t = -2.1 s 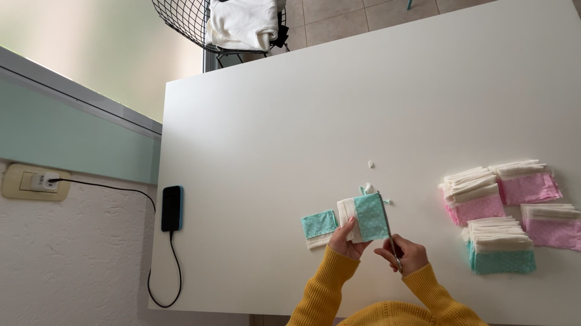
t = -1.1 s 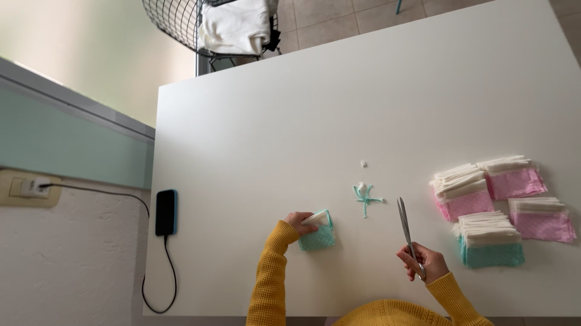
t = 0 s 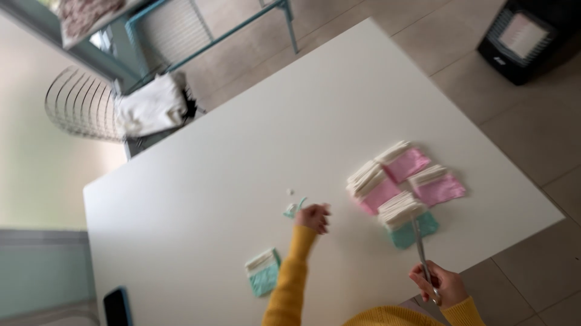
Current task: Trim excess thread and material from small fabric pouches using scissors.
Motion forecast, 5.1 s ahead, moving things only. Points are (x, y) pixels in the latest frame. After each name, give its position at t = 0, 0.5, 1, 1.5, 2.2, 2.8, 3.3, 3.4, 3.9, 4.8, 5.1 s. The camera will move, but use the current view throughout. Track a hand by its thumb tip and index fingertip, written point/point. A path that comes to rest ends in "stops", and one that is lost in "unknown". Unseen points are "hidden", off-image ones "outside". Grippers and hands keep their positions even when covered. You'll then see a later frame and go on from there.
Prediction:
metal scissors: (423, 262) (464, 256) (443, 228) (461, 241) (347, 225) (350, 273) (341, 267) (341, 267) (344, 263) (342, 257) (344, 262)
teal and white fabric pouch: hidden (411, 224) (407, 225) (418, 241) (319, 261) (285, 249) (288, 248) stops
left hand: (326, 209)/(331, 212) (401, 228)/(396, 221) (397, 221)/(390, 213) (408, 249)/(406, 243) (300, 255)/(313, 242) (262, 246)/(277, 231) (267, 243)/(280, 229) (267, 242)/(281, 229) (267, 241)/(281, 229) (271, 243)/(287, 229) (270, 244)/(285, 231)
right hand: (411, 273)/(414, 272) (443, 265)/(447, 263) (422, 232)/(440, 223) (438, 247)/(453, 242) (333, 257)/(341, 244) (352, 304)/(347, 285) (339, 297)/(338, 277) (340, 297)/(340, 277) (343, 293)/(350, 278) (340, 286)/(344, 271) (343, 290)/(342, 272)

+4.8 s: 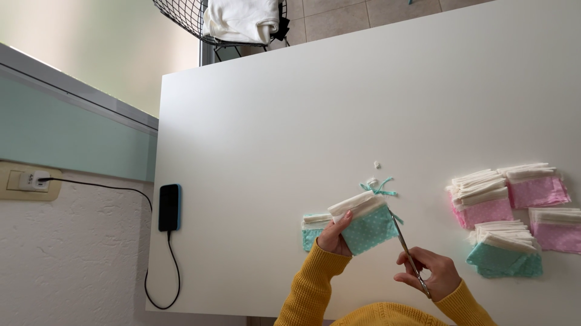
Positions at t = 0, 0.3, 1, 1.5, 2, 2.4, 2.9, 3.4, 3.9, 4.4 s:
metal scissors: (407, 251) (407, 256) (405, 248) (404, 247) (402, 249) (401, 244) (399, 243) (397, 235) (415, 189) (380, 266)
left hand: (348, 212)/(364, 203) (346, 212)/(360, 204) (352, 217)/(364, 208) (351, 217)/(363, 207) (352, 217)/(365, 208) (353, 220)/(365, 213) (354, 217)/(363, 211) (352, 213)/(360, 206) (341, 222)/(354, 208) (332, 217)/(354, 212)
right hand: (396, 277)/(404, 264) (397, 282)/(401, 265) (393, 273)/(400, 259) (391, 270)/(403, 261) (389, 270)/(401, 262) (389, 269)/(396, 258) (385, 262)/(397, 255) (385, 253)/(394, 251) (387, 213)/(394, 201) (374, 262)/(381, 250)

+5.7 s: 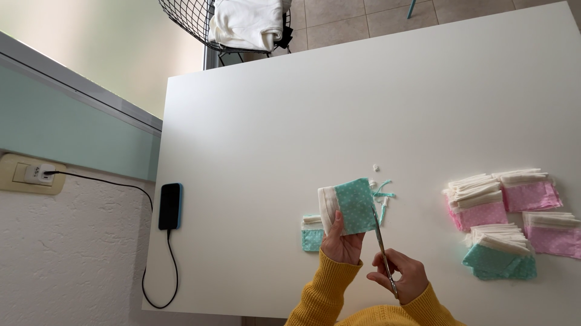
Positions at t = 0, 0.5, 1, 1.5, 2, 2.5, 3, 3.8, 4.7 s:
metal scissors: (383, 251) (385, 252) (386, 245) (387, 240) (391, 236) (387, 235) (421, 251) (544, 310) (435, 243)
teal and white fabric pouch: (348, 207) (350, 208) (354, 213) (358, 213) (364, 217) (361, 218) (321, 229) (315, 232) (315, 232)
teal and white fabric pouch: hidden hidden hidden hidden hidden hidden hidden (473, 249) (365, 236)
left hand: (336, 213)/(342, 198) (337, 214)/(345, 198) (342, 219)/(350, 204) (345, 219)/(354, 204) (352, 223)/(362, 210) (352, 222)/(356, 214) (320, 230)/(319, 222) (458, 247)/(449, 239) (355, 236)/(363, 228)
right hand: (368, 275)/(379, 264) (371, 275)/(384, 271) (371, 268)/(381, 259) (371, 263)/(385, 259) (373, 255)/(384, 245) (373, 249)/(383, 250) (404, 264)/(411, 268) (501, 304)/(514, 302) (408, 267)/(418, 254)

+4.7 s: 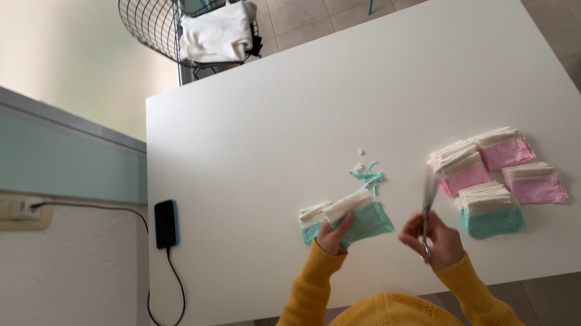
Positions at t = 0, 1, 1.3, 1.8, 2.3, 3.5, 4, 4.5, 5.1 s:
metal scissors: (426, 216) (406, 239) (401, 234) (402, 234) (401, 233) (391, 217) (390, 216) (396, 168) (390, 234)
teal and white fabric pouch: (359, 218) (360, 202) (358, 199) (357, 199) (360, 201) (360, 204) (358, 203) (365, 207) (344, 189)
left hand: (348, 219)/(355, 212) (353, 204)/(360, 197) (350, 202)/(357, 196) (350, 201)/(356, 196) (352, 202)/(359, 199) (352, 207)/(358, 201) (352, 207)/(357, 201) (347, 221)/(356, 201) (333, 202)/(340, 193)
right hand: (404, 243)/(411, 229) (396, 263)/(401, 248) (392, 259)/(397, 246) (392, 257)/(403, 251) (391, 256)/(398, 245) (381, 241)/(388, 230) (379, 236)/(389, 231) (379, 192)/(381, 177) (382, 260)/(387, 247)

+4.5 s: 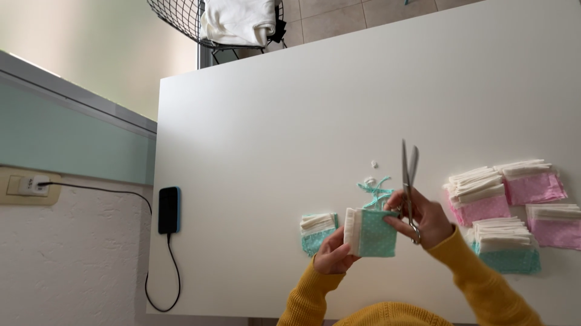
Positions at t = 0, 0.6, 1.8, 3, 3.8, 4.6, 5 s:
metal scissors: (409, 194) (393, 259) (393, 256) (390, 243) (385, 238) (354, 244) (428, 306)
teal and white fabric pouch: (370, 233) (351, 207) (352, 213) (361, 227) (349, 223) (306, 238) (306, 238)
left hand: (349, 244)/(361, 223) (337, 218)/(345, 209) (338, 222)/(348, 212) (346, 232)/(356, 225) (342, 227)/(346, 223) (438, 237)/(435, 226) (453, 240)/(454, 231)
right hand: (387, 217)/(391, 201) (382, 286)/(389, 272) (382, 281)/(393, 277) (377, 267)/(386, 259) (375, 254)/(384, 259) (353, 273)/(356, 265) outside/(429, 310)

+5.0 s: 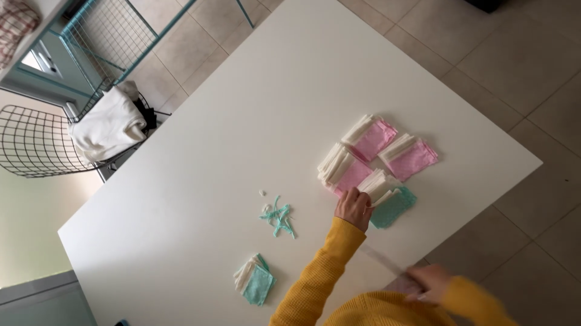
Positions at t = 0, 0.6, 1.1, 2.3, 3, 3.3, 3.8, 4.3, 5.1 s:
metal scissors: (399, 272) (370, 202) (341, 272) (328, 267) (332, 264) (328, 261) (326, 263) (328, 261) (326, 258)
teal and white fabric pouch: (390, 205) (332, 247) (270, 259) (265, 262) (267, 263) (275, 263) (280, 264) (277, 265) (283, 265)
left hand: (371, 210)/(366, 203) (318, 247)/(315, 229) (263, 262)/(267, 247) (256, 263)/(262, 247) (257, 265)/(264, 247) (264, 265)/(270, 250) (270, 267)/(274, 255) (267, 265)/(271, 252) (272, 265)/(279, 256)
right hand: (405, 299)/(403, 274) (352, 242)/(362, 225) (344, 300)/(341, 281) (330, 298)/(334, 280) (334, 294)/(342, 283) (329, 293)/(334, 277) (325, 293)/(328, 276) (327, 288)/(335, 276) (322, 285)/(332, 273)

